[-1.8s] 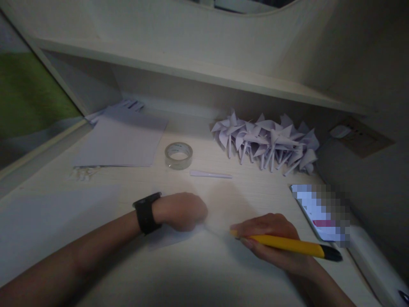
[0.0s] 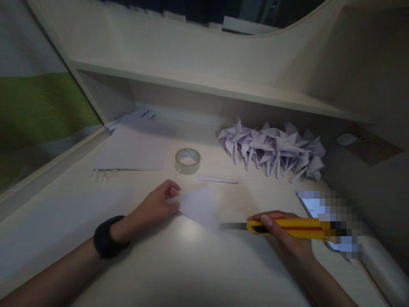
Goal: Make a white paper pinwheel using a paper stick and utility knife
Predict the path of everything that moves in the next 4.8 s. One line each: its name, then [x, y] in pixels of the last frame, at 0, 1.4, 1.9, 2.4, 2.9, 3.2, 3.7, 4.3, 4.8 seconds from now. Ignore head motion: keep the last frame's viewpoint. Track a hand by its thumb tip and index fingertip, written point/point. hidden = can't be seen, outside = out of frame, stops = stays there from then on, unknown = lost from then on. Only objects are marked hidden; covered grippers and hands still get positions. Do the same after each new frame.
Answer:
creased white paper square: [199, 207] [193, 207] [199, 215] [206, 218] [205, 219] stops
left hand: [179, 206]/[180, 193] [174, 210]/[176, 195] [211, 230]/[219, 213] [213, 225]/[216, 215] [213, 224]/[215, 218] [214, 222]/[216, 219] [214, 218]/[217, 219] stops

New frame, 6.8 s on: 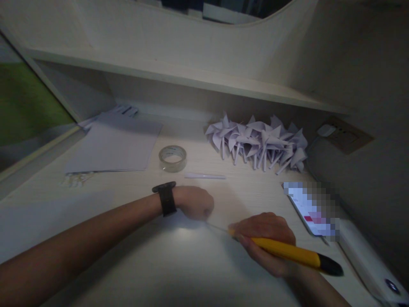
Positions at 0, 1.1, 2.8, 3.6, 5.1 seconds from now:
yellow and black utility knife: [276, 248] [276, 249] [290, 217] [251, 213] hidden
creased white paper square: [188, 220] [187, 220] [184, 223] [173, 218] [186, 205]
left hand: [203, 215]/[202, 221] [202, 214]/[202, 221] [200, 217]/[202, 219] [194, 196]/[203, 194] [184, 215]/[179, 202]
right hand: [242, 239]/[238, 242] [243, 238]/[237, 241] [269, 206]/[255, 196] [250, 206]/[240, 198] unknown

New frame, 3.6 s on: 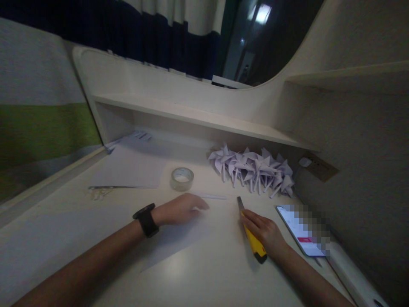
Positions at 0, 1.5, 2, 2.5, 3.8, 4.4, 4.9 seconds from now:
yellow and black utility knife: [251, 232] hidden [210, 205] [219, 200] [209, 236] [216, 224] [225, 210]
creased white paper square: [182, 234] [193, 223] [198, 218] [190, 205] [184, 219] [189, 217] [194, 218]
left hand: [201, 213]/[208, 211] [191, 232]/[186, 220] [193, 228]/[188, 214] [181, 199]/[184, 207] unknown

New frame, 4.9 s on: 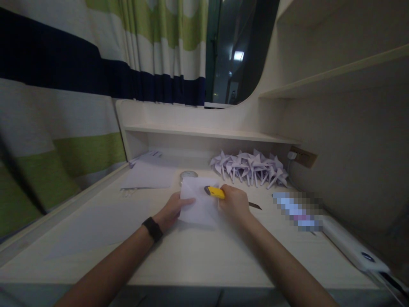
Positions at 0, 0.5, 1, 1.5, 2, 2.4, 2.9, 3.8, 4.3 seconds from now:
yellow and black utility knife: [224, 195] [260, 187] [234, 187] [229, 205] [226, 210] [226, 210] [225, 211] [224, 215] [221, 213]
right hand: [224, 197]/[222, 194] [254, 174]/[246, 180] [228, 179]/[225, 183] [219, 197]/[218, 198] [215, 205]/[212, 205] [215, 206]/[212, 205] [215, 206]/[211, 206] [212, 209]/[209, 209] [209, 216]/[208, 207]

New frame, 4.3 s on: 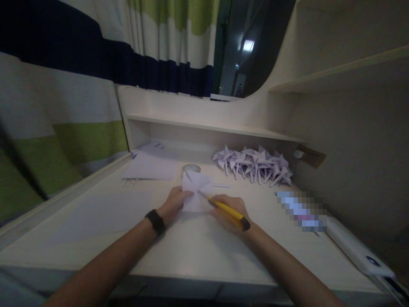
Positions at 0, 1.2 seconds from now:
yellow and black utility knife: [224, 209] [236, 192]
right hand: [212, 211]/[212, 202] [227, 185]/[227, 190]

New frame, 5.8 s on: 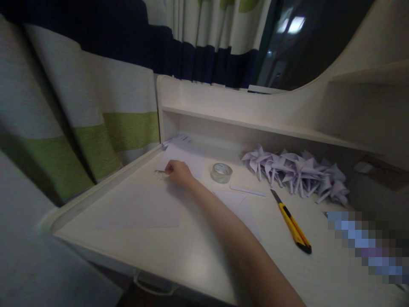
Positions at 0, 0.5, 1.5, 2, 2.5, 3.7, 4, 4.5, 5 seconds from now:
creased white paper square: [240, 212] [240, 212] [240, 212] [240, 212] [233, 208] [243, 199] [247, 192] [251, 200] [253, 212]
small white push pin: [166, 172] [212, 181] [249, 204] [251, 202] hidden hidden hidden hidden hidden
right hand: [169, 173]/[166, 171] [213, 183]/[212, 184] [253, 205]/[250, 207] [251, 201]/[248, 202] [238, 202]/[235, 202] [253, 200]/[252, 201] [256, 199]/[253, 198] [248, 203]/[249, 204] [249, 208]/[247, 206]

